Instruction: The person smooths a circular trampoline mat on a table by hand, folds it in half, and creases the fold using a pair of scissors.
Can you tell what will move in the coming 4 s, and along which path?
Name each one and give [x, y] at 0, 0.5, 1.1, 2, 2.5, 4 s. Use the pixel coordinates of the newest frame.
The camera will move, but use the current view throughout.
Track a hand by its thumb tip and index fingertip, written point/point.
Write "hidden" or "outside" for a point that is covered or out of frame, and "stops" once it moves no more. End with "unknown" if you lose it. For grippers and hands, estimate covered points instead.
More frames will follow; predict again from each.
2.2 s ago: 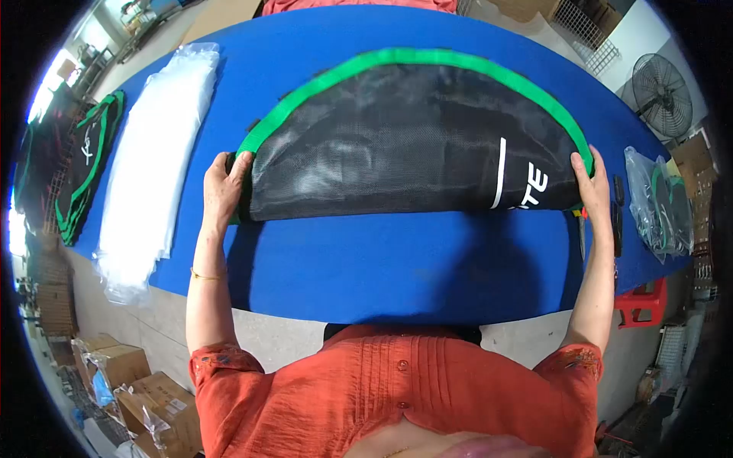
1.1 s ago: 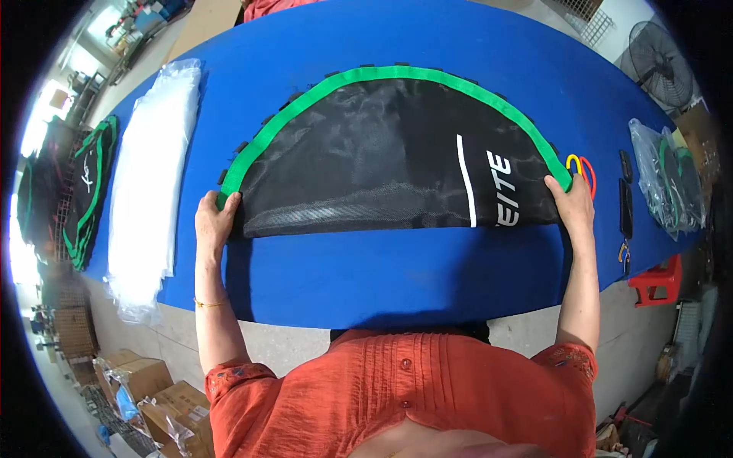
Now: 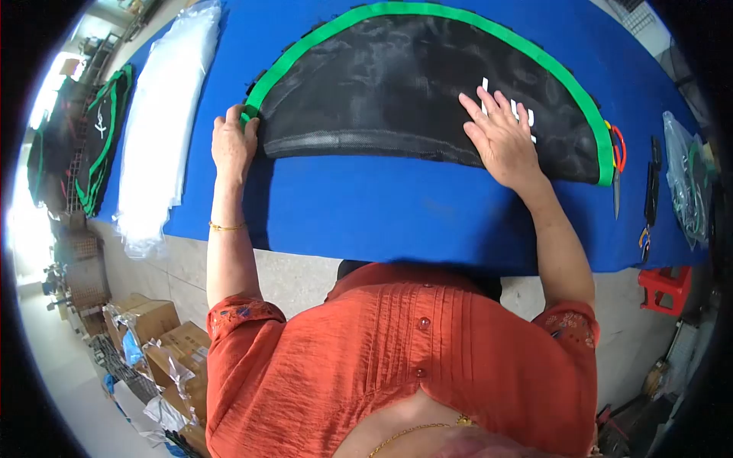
left hand: [254, 119]/[243, 107] [461, 135]/[454, 99] [316, 112]/[301, 86] [296, 114]/[285, 90] stops

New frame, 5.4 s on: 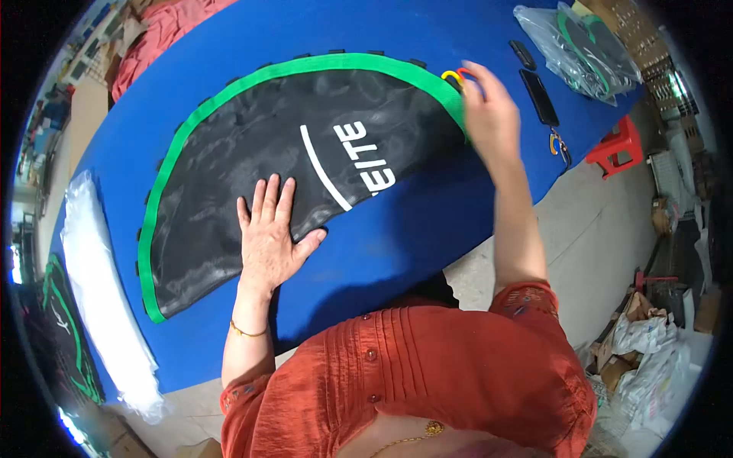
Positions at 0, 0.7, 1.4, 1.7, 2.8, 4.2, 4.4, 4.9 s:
scissors with red and yellow handles: [465, 92] [485, 100] [290, 77] [259, 96] [239, 118] [217, 119] [213, 134] [214, 129]
right hand: [469, 79]/[468, 66] [482, 100]/[486, 107] [288, 75]/[295, 86] [252, 104]/[264, 93] [235, 127]/[243, 116] [212, 128]/[221, 116] [210, 139]/[218, 128] [209, 137]/[216, 123]

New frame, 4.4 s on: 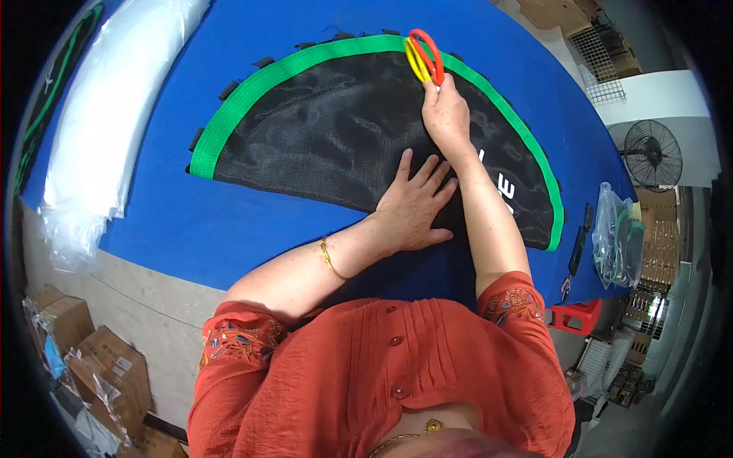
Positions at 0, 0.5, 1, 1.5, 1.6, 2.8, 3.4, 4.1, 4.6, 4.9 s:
scissors with red and yellow handles: [433, 80] [436, 77] [379, 86] [361, 100] [367, 95] [397, 90] [461, 117] [454, 115] [462, 110] [500, 140]
right hand: [430, 82]/[438, 81] [429, 78]/[437, 74] [373, 93]/[381, 87] [359, 105]/[366, 96] [364, 100]/[371, 92] [392, 97]/[401, 94] [457, 121]/[464, 120] [451, 123]/[459, 121] [461, 117]/[468, 117] [499, 149]/[504, 149]

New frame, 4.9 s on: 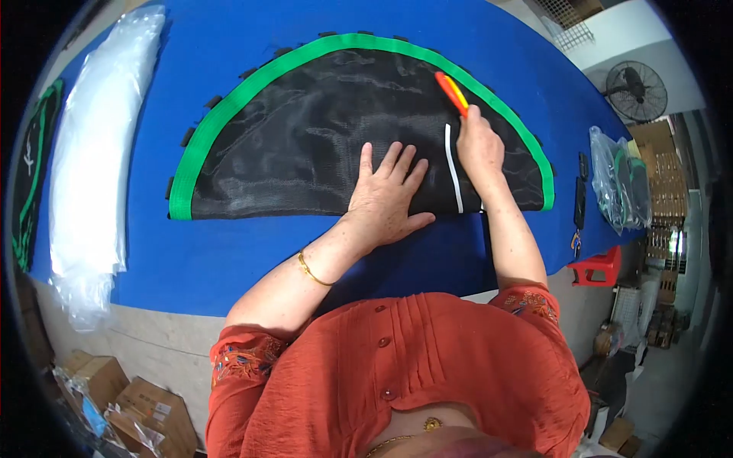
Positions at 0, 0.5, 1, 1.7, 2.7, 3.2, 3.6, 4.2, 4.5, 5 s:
scissors with red and yellow handles: [464, 109] [498, 138] [495, 149] [525, 178] [418, 117] [412, 82] [409, 115] [403, 87] [369, 86] [362, 70]
right hand: [465, 119]/[470, 117] [496, 147]/[503, 147] [495, 160]/[502, 158] [522, 184]/[528, 185] [423, 127]/[426, 116] [422, 93]/[422, 84] [423, 130]/[418, 113] [415, 103]/[411, 89] [383, 97]/[382, 86] [376, 87]/[374, 72]

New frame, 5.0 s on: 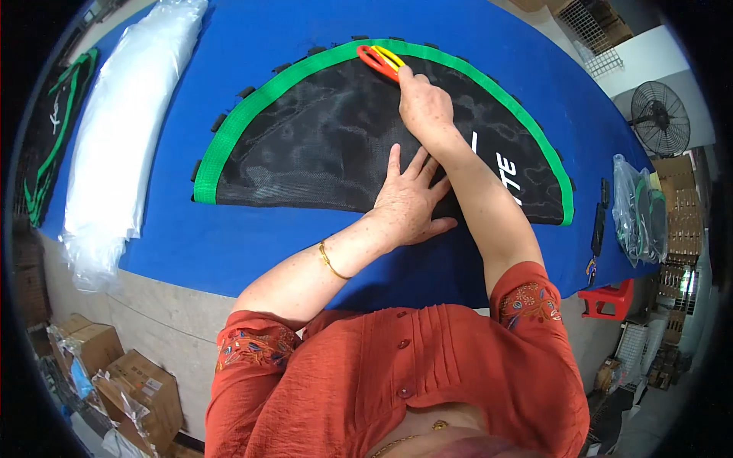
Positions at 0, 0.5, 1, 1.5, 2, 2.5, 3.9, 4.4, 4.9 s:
scissors with red and yellow handles: [397, 73] [434, 123] [447, 156] [445, 129] [457, 107] [463, 84] [455, 123] [484, 154] [523, 152]
right hand: [409, 91]/[408, 77] [441, 133]/[444, 125] [456, 171]/[454, 156] [447, 147]/[450, 133] [460, 121]/[461, 112] [462, 91]/[468, 89] [449, 127]/[455, 122] [477, 160]/[483, 153] [521, 154]/[527, 153]

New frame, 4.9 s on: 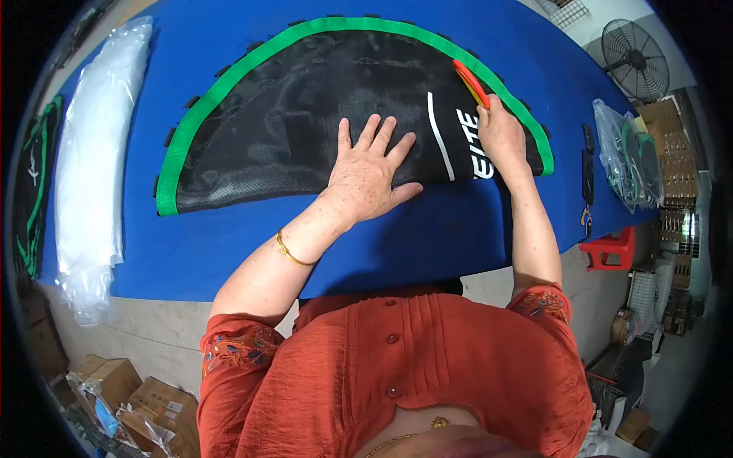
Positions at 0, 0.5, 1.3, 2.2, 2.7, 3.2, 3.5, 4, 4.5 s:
scissors with red and yellow handles: [482, 102] [479, 91] [523, 153] [517, 194] [571, 188] [559, 165] [560, 165] [557, 175] [557, 175]
right hand: [482, 105]/[490, 104] [475, 97]/[483, 97] [522, 156]/[528, 153] [513, 197]/[517, 189] [567, 187]/[571, 185] [554, 169]/[560, 164] [556, 168]/[560, 157] [496, 194]/[485, 179] [475, 279]/[474, 275]

